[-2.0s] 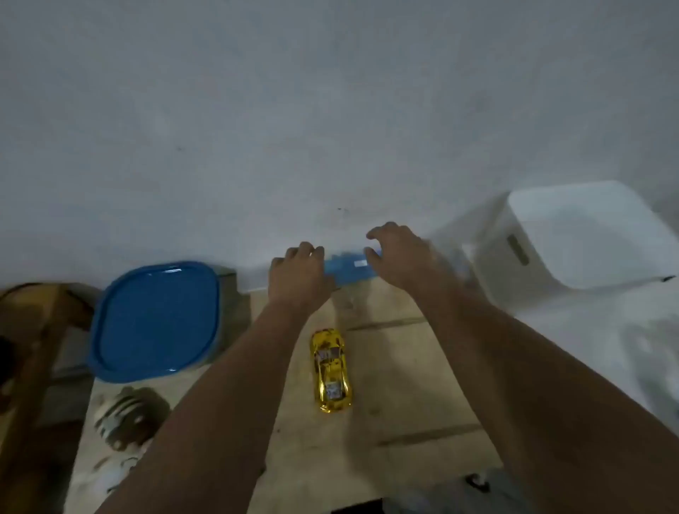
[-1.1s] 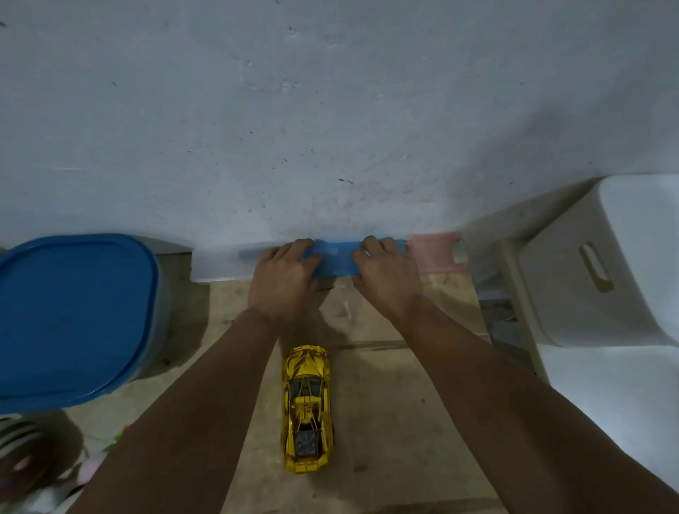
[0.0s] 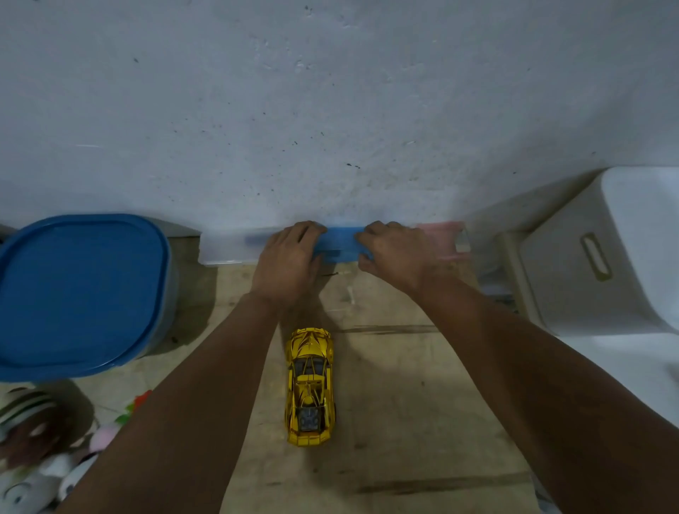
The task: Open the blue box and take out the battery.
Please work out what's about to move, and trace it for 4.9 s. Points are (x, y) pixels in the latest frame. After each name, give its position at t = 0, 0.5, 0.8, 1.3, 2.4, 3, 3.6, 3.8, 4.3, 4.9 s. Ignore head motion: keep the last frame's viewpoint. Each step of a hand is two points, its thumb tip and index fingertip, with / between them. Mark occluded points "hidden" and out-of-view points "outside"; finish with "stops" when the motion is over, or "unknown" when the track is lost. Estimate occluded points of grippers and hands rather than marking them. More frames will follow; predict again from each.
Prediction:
white AA battery: hidden (328, 239) (328, 239) (328, 239) (324, 245) (335, 245) (352, 294) (351, 295) (350, 282) (350, 282)
left hand: (317, 256)/(319, 231) (318, 254)/(306, 233) (317, 258)/(311, 233) (318, 258)/(311, 226) (323, 255)/(310, 220) (323, 256)/(313, 216) (318, 261)/(313, 238) (317, 260)/(313, 241) stops
right hand: (363, 254)/(364, 240) (373, 234)/(385, 242) (378, 237)/(380, 234) (353, 251)/(365, 246) (330, 241)/(336, 234) (339, 246)/(342, 237) (362, 297)/(363, 285) (362, 297)/(362, 284) (377, 257)/(373, 239) (366, 265)/(364, 238)

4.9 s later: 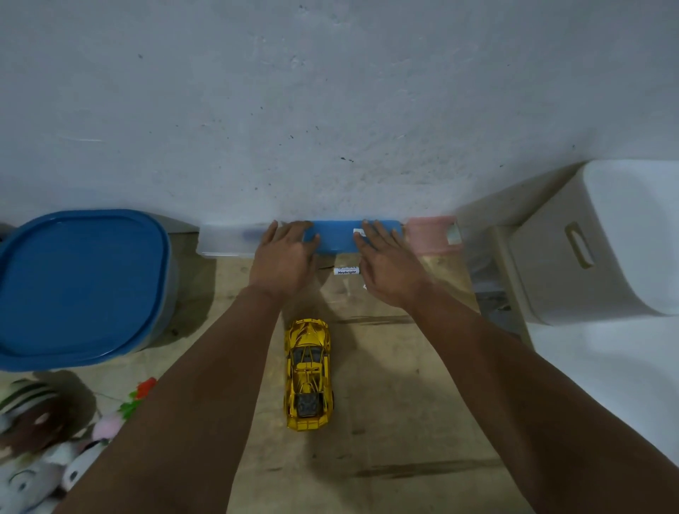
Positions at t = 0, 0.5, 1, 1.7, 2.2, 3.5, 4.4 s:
left hand: (313, 255)/(313, 238) (239, 266)/(231, 235) (234, 265)/(221, 237) (224, 263)/(201, 230) (228, 257)/(190, 224) (226, 255)/(211, 237) (227, 254)/(214, 242)
right hand: (362, 259)/(359, 233) (275, 251)/(271, 240) (268, 259)/(258, 247) (269, 260)/(263, 243) (264, 250)/(257, 235) (262, 249)/(264, 240) (272, 255)/(269, 243)

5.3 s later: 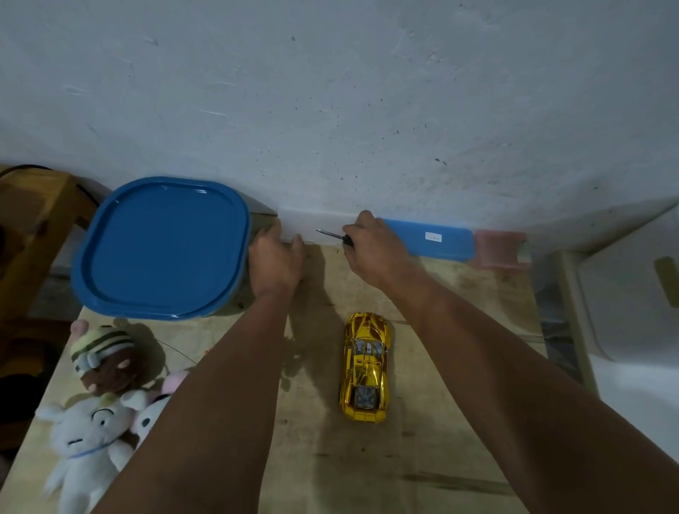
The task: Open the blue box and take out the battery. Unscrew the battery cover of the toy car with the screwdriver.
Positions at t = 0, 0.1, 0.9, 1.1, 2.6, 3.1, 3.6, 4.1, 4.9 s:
black-handled screwdriver: (346, 240) (346, 239) (356, 236) (389, 245) (438, 369) stops
gold toy car: (366, 367) (366, 367) (366, 367) (366, 367) (369, 350) (356, 347) (421, 350) (450, 316) (413, 330)
left hand: (294, 234)/(276, 221) (293, 233)/(278, 223) (303, 239)/(295, 227) (325, 242)/(312, 221) (380, 340)/(353, 301) (342, 321)/(352, 269) (394, 320)/(421, 313) (429, 293)/(447, 276) (407, 311)/(408, 286)
right hand: (344, 241)/(348, 235) (344, 242)/(348, 237) (359, 238)/(362, 231) (395, 252)/(397, 252) (447, 364)/(458, 345) (377, 365)/(388, 333) (426, 366)/(456, 318) (459, 338)/(455, 277) (423, 351)/(419, 296)

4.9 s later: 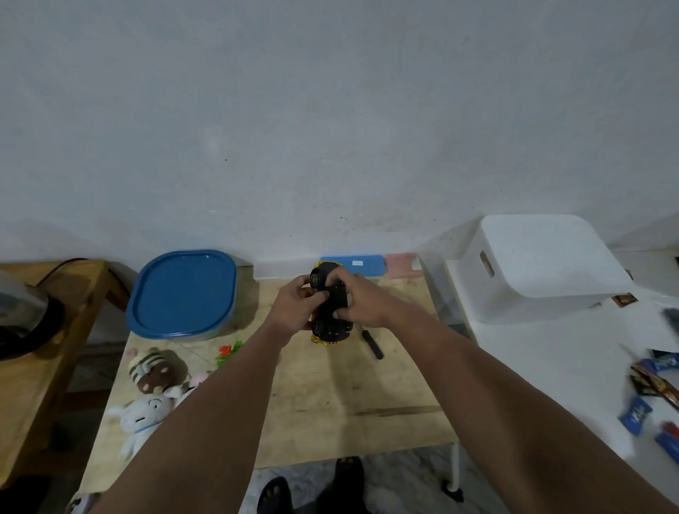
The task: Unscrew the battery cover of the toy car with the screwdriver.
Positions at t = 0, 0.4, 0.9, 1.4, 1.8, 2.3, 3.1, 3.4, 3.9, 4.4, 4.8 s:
black-handled screwdriver: (369, 340) (369, 340) (369, 340) (369, 340) (369, 340) (369, 340) (375, 310) (362, 261) (345, 260) (343, 259) (338, 260)
gold toy car: (330, 303) (331, 301) (334, 296) (337, 287) (334, 291) (322, 303) (318, 301) (315, 265) (310, 261) stops
left hand: (325, 294)/(325, 283) (320, 290)/(330, 288) (324, 282)/(332, 277) (328, 277)/(333, 269) (327, 277)/(328, 274) (309, 292)/(314, 291) (306, 294)/(312, 291) (304, 260)/(311, 256) (300, 254)/(308, 249) (300, 254)/(309, 247) (301, 259)/(309, 245)
right hand: (336, 313)/(329, 285) (337, 311)/(331, 283) (342, 305)/(336, 279) (344, 296)/(337, 270) (342, 298)/(334, 274) (374, 313)/(372, 311) (376, 312)/(378, 319) (364, 266)/(358, 265) (345, 263)/(338, 265) (342, 261)/(335, 263) (344, 261)/(339, 275)

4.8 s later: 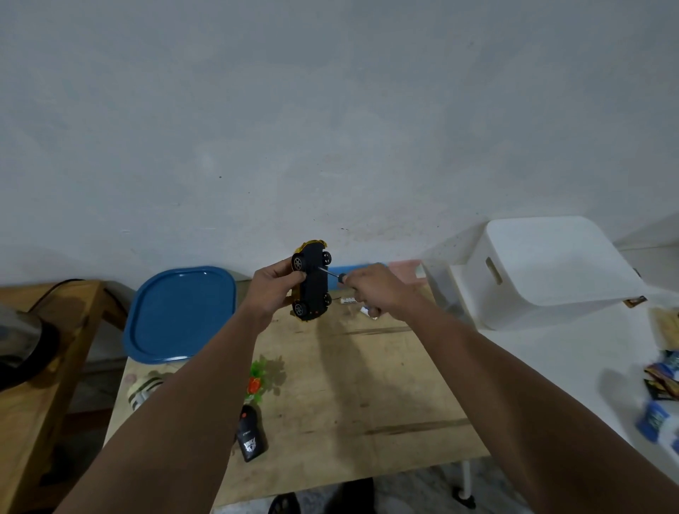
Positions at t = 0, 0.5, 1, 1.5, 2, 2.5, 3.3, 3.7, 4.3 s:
black-handled screwdriver: (342, 277) (346, 278) (339, 270) (342, 273) (345, 264) (343, 261) (343, 267) stops
right hand: (347, 278)/(343, 293) (349, 277)/(341, 290) (344, 271)/(348, 281) (345, 268)/(337, 287) (344, 266)/(347, 277) (343, 260)/(344, 260) (340, 265)/(356, 266) (341, 264)/(366, 278) (349, 275)/(361, 274)

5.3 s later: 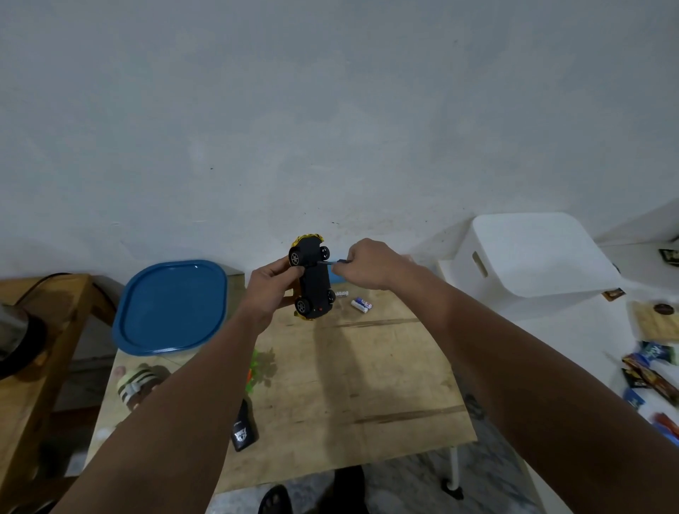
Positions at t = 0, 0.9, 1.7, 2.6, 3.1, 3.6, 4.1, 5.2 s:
black-handled screwdriver: (339, 263) (331, 283) (337, 276) (330, 271) (327, 267) (330, 267) (331, 269) (335, 263)
gold toy car: (312, 277) (310, 299) (310, 292) (305, 285) (302, 283) (302, 282) (303, 285) (310, 279)
left hand: (301, 271)/(309, 258) (300, 292)/(307, 279) (301, 285)/(308, 272) (295, 280)/(303, 268) (293, 276)/(300, 265) (292, 276)/(300, 264) (293, 278)/(300, 265) (300, 271)/(310, 262)
right hand: (340, 266)/(358, 271) (340, 279)/(357, 284) (343, 279)/(352, 281) (338, 271)/(350, 277) (331, 263)/(350, 271) (326, 271)/(346, 276) (332, 274)/(343, 274) (342, 273)/(343, 270)

